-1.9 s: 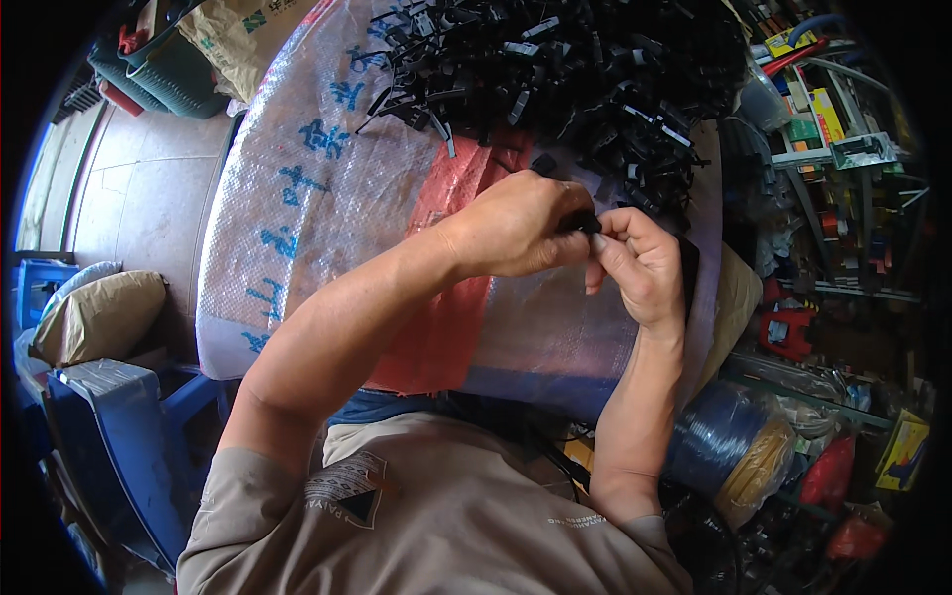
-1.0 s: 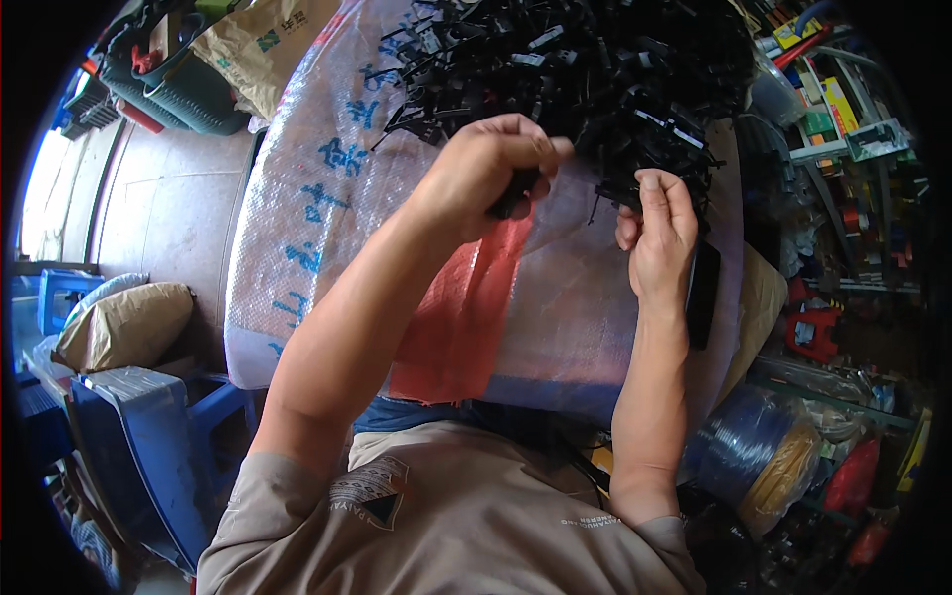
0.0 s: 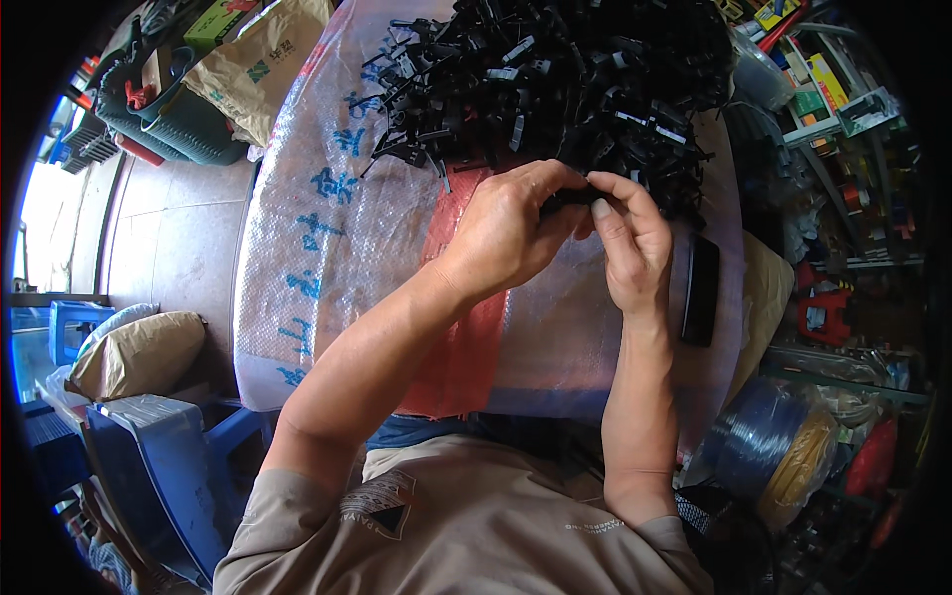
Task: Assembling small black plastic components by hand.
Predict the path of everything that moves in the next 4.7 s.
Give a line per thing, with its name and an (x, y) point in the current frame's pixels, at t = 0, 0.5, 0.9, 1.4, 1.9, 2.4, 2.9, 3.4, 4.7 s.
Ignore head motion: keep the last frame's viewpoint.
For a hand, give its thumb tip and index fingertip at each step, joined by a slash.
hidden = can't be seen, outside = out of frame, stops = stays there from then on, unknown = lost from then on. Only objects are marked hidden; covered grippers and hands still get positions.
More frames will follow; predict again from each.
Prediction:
handful of black plastic clips: (550, 205) (552, 206) (553, 207) (555, 208) (559, 247) (492, 189) (531, 197) hidden hidden
small black plastic clip: (582, 195) (576, 194) (574, 201) (594, 219) (585, 251) hidden hidden hidden hidden
small black plastic clip: hidden hidden hidden hidden hidden (603, 227) (589, 195) stops
left hand: (577, 211)/(580, 187) (576, 207)/(575, 197) (575, 205)/(571, 203) (580, 215)/(583, 203) (578, 261)/(587, 238) (502, 130)/(516, 144) (582, 212)/(572, 172) (579, 205)/(579, 185) (576, 208)/(579, 201)
right hand: (598, 206)/(590, 178) (596, 201)/(585, 181) (597, 205)/(586, 183) (606, 227)/(599, 228) (595, 266)/(591, 265) (606, 236)/(608, 210) (619, 188)/(607, 184) (596, 207)/(588, 184) (605, 210)/(597, 191)

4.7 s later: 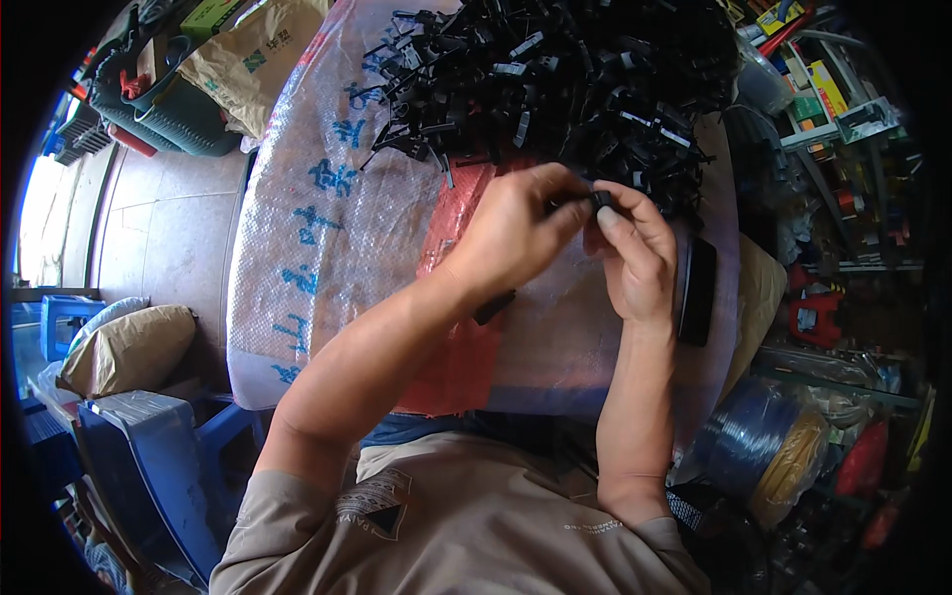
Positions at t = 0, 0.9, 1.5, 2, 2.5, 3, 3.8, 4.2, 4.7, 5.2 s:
handful of black plastic clips: hidden (579, 242) (488, 173) (532, 175) (534, 190) (539, 198) (546, 210) (505, 202) (208, 115) hidden
small black plastic clip: (598, 201) (593, 242) hidden hidden hidden hidden hidden hidden hidden hidden
small black plastic clip: hidden hidden (578, 145) (591, 181) (584, 187) (578, 191) (582, 207) (549, 150) hidden hidden
small black plastic clip: hidden hidden hidden hidden hidden hidden hidden hidden (534, 156) (600, 170)
left hand: (584, 207)/(587, 199) (590, 261)/(584, 236) (502, 112)/(520, 115) (581, 196)/(563, 176) (571, 195)/(570, 177) (572, 199)/(569, 191) (571, 221)/(568, 199) (541, 156)/(553, 139) (205, 60)/(216, 58) (591, 186)/(575, 153)
right hand: (613, 210)/(605, 191) (597, 251)/(590, 257) (578, 156)/(587, 133) (629, 185)/(611, 168) (607, 194)/(593, 177) (601, 199)/(591, 183) (591, 218)/(580, 218) (579, 161)/(564, 157) (530, 163)/(541, 163) (629, 173)/(618, 154)

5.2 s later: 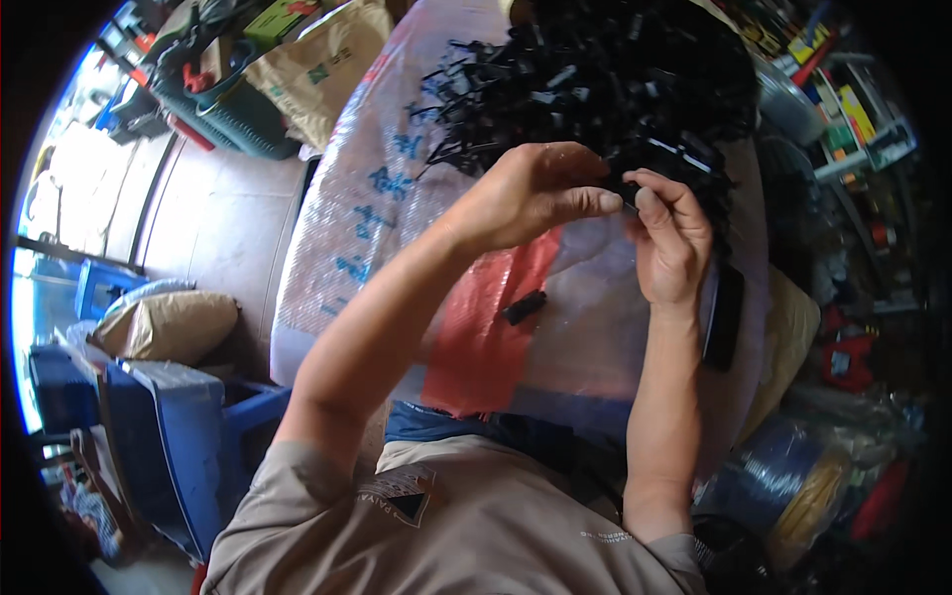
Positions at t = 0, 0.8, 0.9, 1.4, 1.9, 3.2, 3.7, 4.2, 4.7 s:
small black plastic clip: (625, 190) (610, 201) (607, 201) (610, 210) (615, 238) hidden hidden hidden hidden
left hand: (614, 202)/(604, 175) (604, 212)/(606, 195) (608, 213)/(605, 206) (609, 216)/(602, 212) (613, 251)/(615, 231) (618, 224)/(602, 200) (611, 226)/(604, 199) (596, 212)/(594, 207) (593, 197)/(599, 199)
right hand: (651, 193)/(642, 175) (622, 209)/(614, 187) (620, 211)/(609, 190) (628, 212)/(615, 198) (626, 248)/(623, 256) (647, 195)/(622, 187) (636, 204)/(615, 195) (616, 213)/(610, 193) (614, 219)/(609, 205)

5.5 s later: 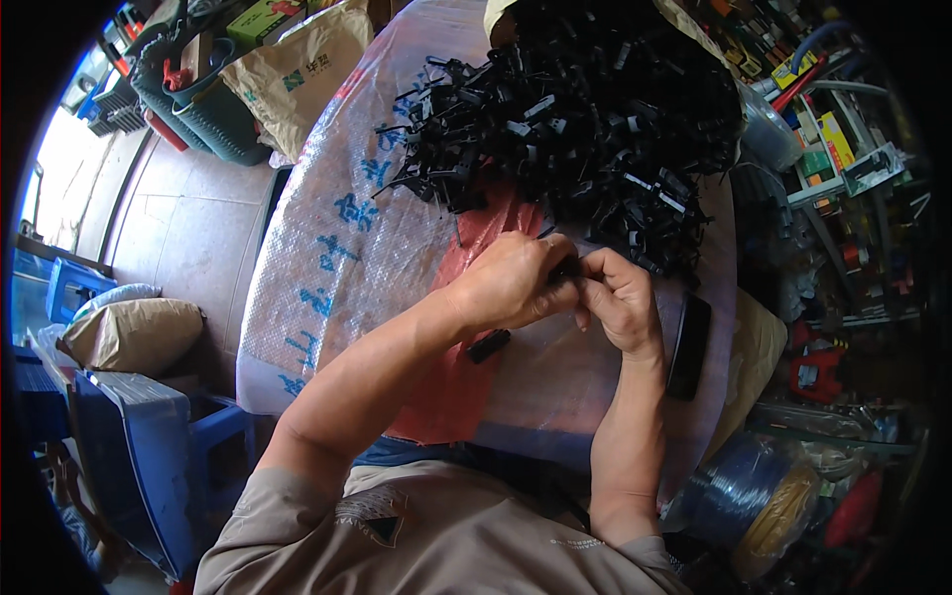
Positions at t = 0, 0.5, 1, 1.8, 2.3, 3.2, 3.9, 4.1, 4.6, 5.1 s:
small black plastic clip: hidden (568, 205) (577, 231) (567, 222) (570, 226) (565, 246) (545, 234) hidden hidden hidden
handful of black plastic clips: hidden (496, 225) (527, 238) hidden hidden (536, 255) (527, 240) (441, 187) (425, 189) (536, 208)
small black plastic clip: hidden hidden hidden hidden hidden hidden hidden hidden (458, 193) (585, 203)
left hand: (566, 284)/(567, 263) (516, 180)/(521, 185) (571, 255)/(563, 213) (560, 231)/(560, 223) (562, 237)/(564, 223) (559, 264)/(564, 230) (541, 250)/(565, 208) (438, 135)/(460, 129) (426, 136)/(433, 128) (573, 223)/(561, 177)
right hand: (576, 277)/(569, 276) (560, 207)/(571, 191) (602, 211)/(577, 217) (582, 231)/(575, 213) (586, 234)/(576, 215) (577, 258)/(572, 252) (559, 261)/(554, 250) (552, 244)/(546, 229) (473, 186)/(465, 176) (616, 204)/(607, 194)

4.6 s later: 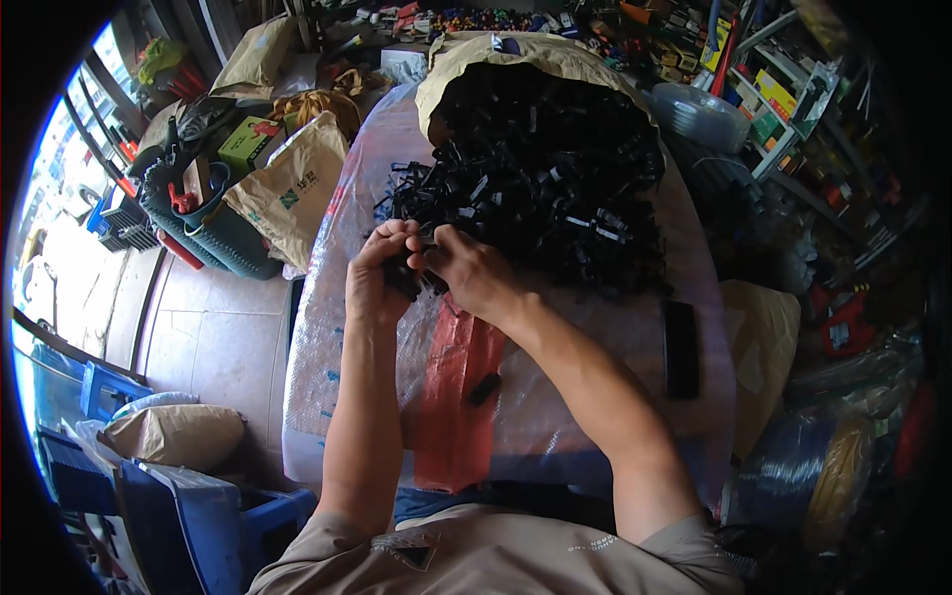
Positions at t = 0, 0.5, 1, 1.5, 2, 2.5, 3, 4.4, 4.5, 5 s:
handful of black plastic clips: (402, 277) (490, 270) (492, 273) (495, 281) (498, 289) (476, 293) (453, 297) (491, 315) (493, 317) (482, 314)
small black plastic clip: (431, 274) (528, 254) (521, 258) (527, 267) (531, 278) (501, 263) hidden hidden hidden hidden
small black plastic clip: hidden hidden hidden hidden hidden hidden (535, 248) (527, 273) (531, 277) (548, 280)
left hand: (392, 235)/(396, 228) (520, 273)/(506, 238) (517, 262)/(516, 254) (522, 276)/(519, 269) (525, 287)/(527, 275) (484, 270)/(493, 252) (466, 248)/(463, 256) (511, 272)/(517, 279) (515, 278)/(522, 282) (506, 275)/(517, 269)
right hand: (441, 265)/(434, 259) (552, 245)/(543, 240) (539, 257)/(527, 248) (537, 267)/(528, 255) (539, 285)/(538, 286) (513, 271)/(508, 263) (537, 258)/(531, 234) (535, 279)/(532, 272) (535, 283)/(535, 281) (559, 275)/(549, 283)

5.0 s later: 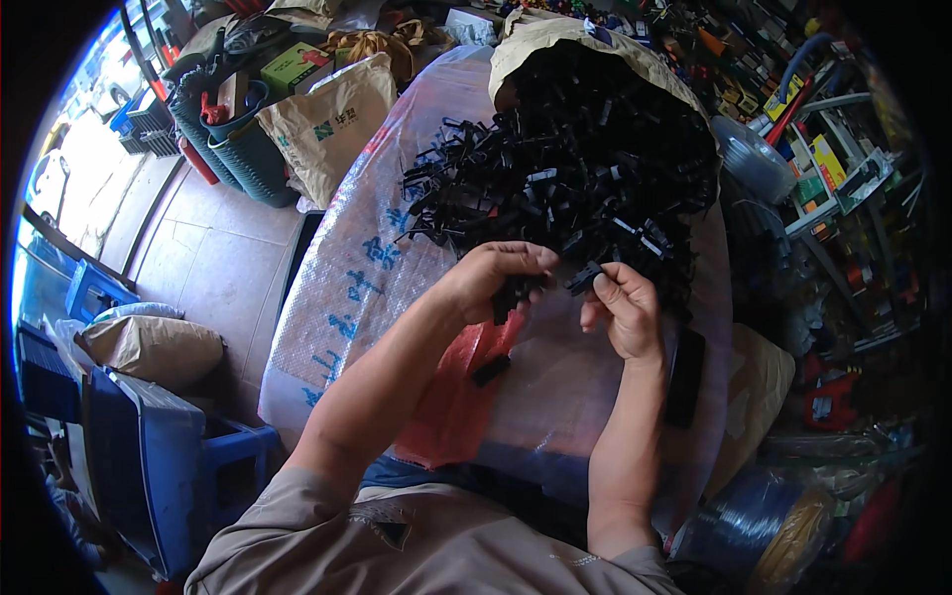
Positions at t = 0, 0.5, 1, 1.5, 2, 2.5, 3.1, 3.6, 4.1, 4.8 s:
small black plastic clip: (489, 369) (489, 369) (489, 369) (489, 369) (561, 261) hidden hidden hidden hidden hidden
handful of black plastic clips: (512, 295) (538, 284) (540, 284) (491, 245) (530, 287) (302, 142) hidden hidden hidden hidden
small black plastic clip: (585, 278) (564, 285) (557, 282) hidden hidden hidden hidden hidden hidden hidden
pile of black plastic parts: (580, 173) (580, 173) (580, 173) (580, 173) (580, 173) (580, 173) (568, 173) (582, 198) (583, 196) (582, 217)
left hand: (547, 261)/(557, 259) (557, 296)/(554, 284) (555, 296)/(550, 282) (488, 203)/(523, 197) (547, 238)/(563, 237) (298, 103)/(308, 90) (460, 202)/(448, 179) (467, 166)/(455, 159) (478, 129)/(477, 112) (530, 209)/(508, 182)
right hand: (598, 276)/(585, 281) (574, 289)/(564, 290) (567, 289)/(557, 291) (507, 379)/(495, 345) (566, 273)/(571, 256) (581, 273)/(582, 258) (578, 269)/(580, 251) (588, 286)/(590, 250) (565, 290)/(566, 255) (596, 285)/(595, 261)

